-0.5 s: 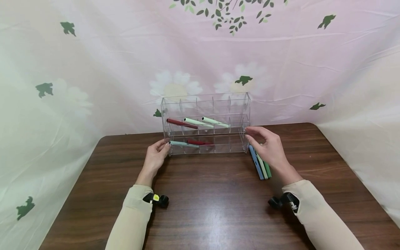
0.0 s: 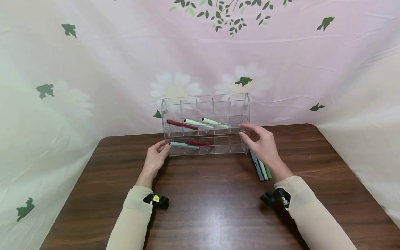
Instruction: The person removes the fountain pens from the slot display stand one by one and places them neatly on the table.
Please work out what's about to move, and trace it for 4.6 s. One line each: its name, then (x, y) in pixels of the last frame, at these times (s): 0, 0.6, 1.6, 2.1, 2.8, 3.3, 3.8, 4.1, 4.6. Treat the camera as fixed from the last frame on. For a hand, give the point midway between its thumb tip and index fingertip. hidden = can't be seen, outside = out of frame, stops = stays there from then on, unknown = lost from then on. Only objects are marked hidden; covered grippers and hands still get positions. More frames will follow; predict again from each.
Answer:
pale green fountain pen: (215, 123) (215, 123) (215, 123) (213, 122) (216, 119) (221, 116) (226, 116) (229, 120) (237, 127)
right hand: (244, 130) (232, 124) (216, 119) (213, 121) (216, 117) (222, 113) (227, 114) (231, 117) (240, 123)

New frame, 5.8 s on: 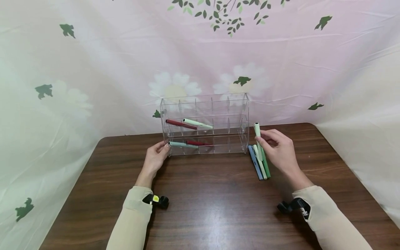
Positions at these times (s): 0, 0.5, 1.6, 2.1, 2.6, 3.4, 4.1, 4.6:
pale green fountain pen: (259, 142) (266, 149) (271, 159) stops
right hand: (262, 135) (269, 141) (272, 150) (274, 152) (274, 149) (261, 143) (244, 141) (232, 141)

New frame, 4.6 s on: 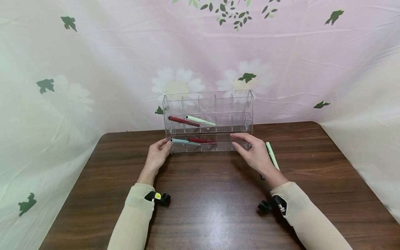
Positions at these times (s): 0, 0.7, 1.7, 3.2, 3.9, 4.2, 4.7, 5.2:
dark red fountain pen: (202, 140) (202, 140) (202, 140) (201, 140) (203, 138) (206, 137) (211, 133) (219, 132)
right hand: (236, 139) (222, 141) (207, 141) (201, 141) (202, 138) (204, 136) (211, 133) (220, 133)

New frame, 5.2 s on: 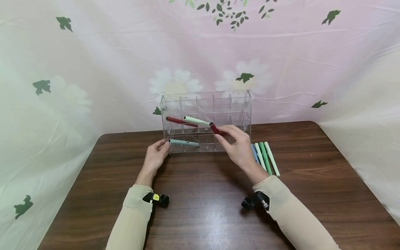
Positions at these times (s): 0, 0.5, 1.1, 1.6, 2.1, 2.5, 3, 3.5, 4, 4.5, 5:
dark red fountain pen: (217, 133) (227, 137) (242, 137) (250, 141) (256, 147) (262, 151) (270, 153) (277, 157) stops
right hand: (218, 133) (228, 136) (244, 135) (252, 138) (259, 142) (264, 145) (273, 146) (280, 150) (282, 153) stops

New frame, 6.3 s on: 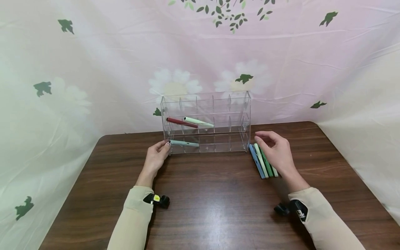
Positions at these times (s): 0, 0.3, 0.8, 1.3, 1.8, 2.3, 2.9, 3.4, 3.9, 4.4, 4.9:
right hand: (260, 135) (254, 133) (243, 130) (233, 128) (221, 127) (210, 123) (200, 118) (196, 118) (194, 120) (195, 119) (198, 114)

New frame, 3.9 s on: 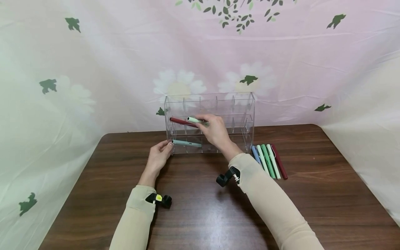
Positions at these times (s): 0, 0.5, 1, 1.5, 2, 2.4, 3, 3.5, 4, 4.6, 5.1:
pale green fountain pen: (201, 122) (202, 121) (204, 117) (206, 115) (211, 112) (217, 115) (226, 121) (234, 126) (241, 132) (252, 136) (260, 141)
right hand: (198, 120) (199, 119) (201, 115) (203, 111) (210, 109) (217, 111) (225, 114) (233, 119) (241, 124) (252, 126) (261, 130)

